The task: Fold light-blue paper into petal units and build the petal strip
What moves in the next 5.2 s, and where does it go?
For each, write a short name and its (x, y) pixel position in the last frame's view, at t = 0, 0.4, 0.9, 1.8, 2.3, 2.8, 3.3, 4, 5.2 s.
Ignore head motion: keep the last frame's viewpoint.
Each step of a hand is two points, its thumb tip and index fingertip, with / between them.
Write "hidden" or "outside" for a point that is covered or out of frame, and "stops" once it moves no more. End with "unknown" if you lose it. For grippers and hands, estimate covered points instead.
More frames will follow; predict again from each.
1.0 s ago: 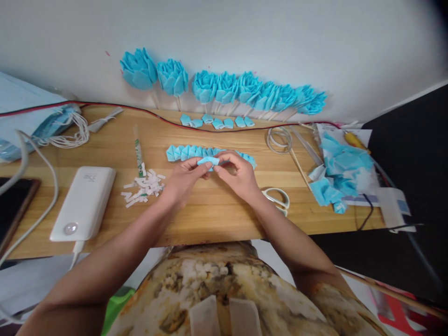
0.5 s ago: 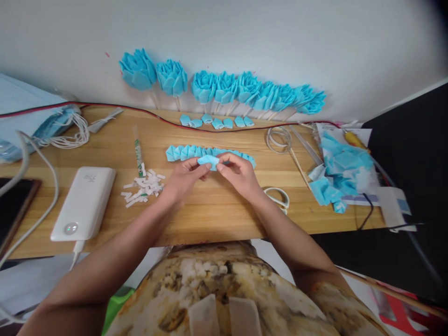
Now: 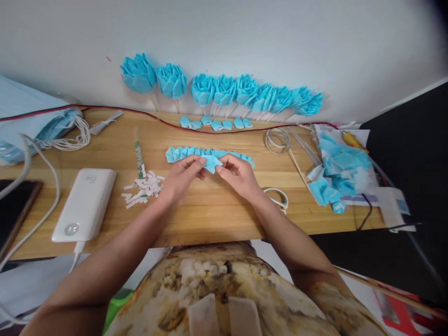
left hand: (207, 159)/(207, 168) (213, 167)/(208, 172) (214, 171)/(208, 175) (213, 166)/(204, 178) (212, 165)/(204, 177) (212, 166)/(204, 178) (212, 166)/(206, 175) (209, 161)/(206, 168) (212, 168)/(209, 165)

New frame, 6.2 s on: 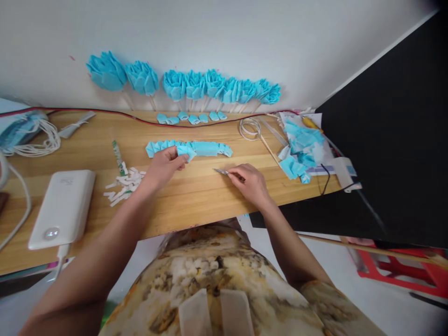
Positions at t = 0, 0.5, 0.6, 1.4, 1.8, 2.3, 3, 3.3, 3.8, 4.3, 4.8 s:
light-blue folded paper petal: (186, 152) (190, 157) (190, 156) (188, 155) (189, 155) (190, 154) (195, 156) (188, 150) (192, 154) (197, 158) (198, 160)
small white tape piece: hidden (234, 159) (219, 156) (195, 155) (196, 155) (195, 151) (197, 162) (193, 154) (196, 157) (200, 161) hidden
small white tape piece: hidden hidden hidden hidden hidden hidden hidden hidden hidden (225, 164) (201, 156)
left hand: (189, 156)/(184, 161) (194, 158)/(187, 164) (194, 158)/(188, 164) (195, 158)/(189, 164) (195, 157)/(189, 164) (190, 155)/(188, 165) (201, 161)/(195, 165) (194, 154)/(189, 159) (196, 156)/(194, 163) (201, 159)/(196, 170) (201, 161)/(197, 173)
right hand: (230, 175)/(226, 175) (236, 159)/(234, 162) (226, 158)/(222, 157) (201, 159)/(194, 158) (200, 161)/(194, 159) (199, 164)/(191, 158) (202, 159)/(197, 146) (228, 152)/(223, 142) (225, 171)/(223, 174) (226, 163)/(226, 167) (207, 156)/(202, 157)

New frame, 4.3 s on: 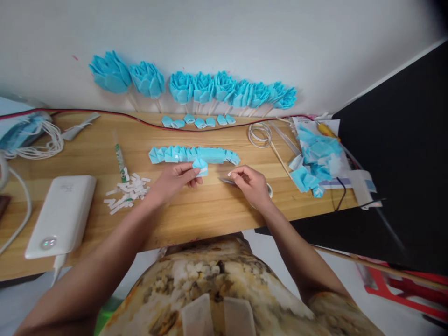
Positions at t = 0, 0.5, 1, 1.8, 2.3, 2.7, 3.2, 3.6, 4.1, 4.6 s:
small white tape piece: (230, 174) (205, 167) (204, 167) (203, 167) (201, 167) (202, 167) (203, 167) stops
right hand: (232, 173)/(231, 177) (211, 168)/(205, 168) (211, 170)/(206, 171) (209, 171)/(203, 170) (214, 161)/(204, 153) (201, 167)/(195, 153) (210, 159)/(200, 149) (205, 164)/(200, 152) (204, 168)/(199, 152) (208, 161)/(201, 152)

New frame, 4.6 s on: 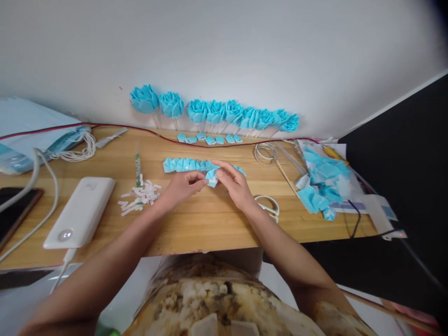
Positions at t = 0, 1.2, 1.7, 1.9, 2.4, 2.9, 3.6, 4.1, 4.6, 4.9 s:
light-blue folded paper petal: (212, 176) (208, 172) (203, 167) (202, 170) (204, 171) (208, 172) (206, 172) (209, 171) stops
small white tape piece: (214, 178) (211, 171) (205, 167) (204, 171) (208, 171) (211, 170) (209, 172) hidden hidden hidden
left hand: (209, 181)/(203, 187) (208, 177)/(199, 182) (204, 172)/(196, 178) (205, 173)/(199, 178) (205, 177)/(200, 183) (206, 176)/(201, 182) (204, 174)/(199, 181) (204, 176)/(206, 179) stops
right hand: (216, 173)/(211, 164) (213, 177)/(211, 164) (213, 171)/(210, 174) (208, 175)/(205, 176) (211, 177)/(208, 181) (211, 173)/(214, 180) (210, 177)/(210, 182) stops

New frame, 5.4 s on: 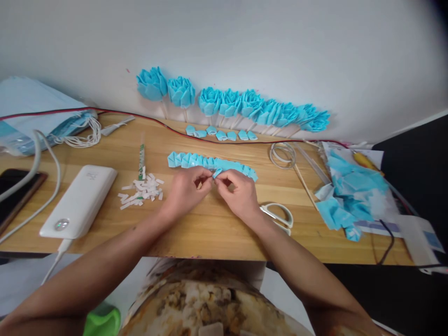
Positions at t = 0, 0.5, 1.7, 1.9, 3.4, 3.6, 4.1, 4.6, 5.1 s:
left hand: (207, 179)/(212, 180) (208, 179)/(212, 181) (211, 179)/(214, 182) (207, 179)/(211, 184) (208, 179)/(214, 181) (209, 178)/(214, 180) (204, 164)/(207, 168) (216, 177)/(205, 182) (214, 174)/(206, 180)

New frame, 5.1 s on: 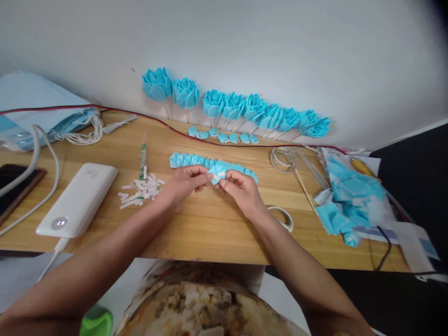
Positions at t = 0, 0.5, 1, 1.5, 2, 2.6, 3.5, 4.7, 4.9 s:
light-blue folded paper petal: (217, 173) (218, 174) (217, 172) (217, 173) (217, 173) (217, 174) (216, 174) (218, 183) (217, 184)
right hand: (219, 180)/(226, 188) (219, 180)/(226, 187) (221, 181)/(218, 185) (220, 181)/(218, 186) (220, 182)/(218, 187) (221, 182)/(218, 188) (220, 181)/(216, 187) (219, 184)/(213, 168) (217, 184)/(212, 169)

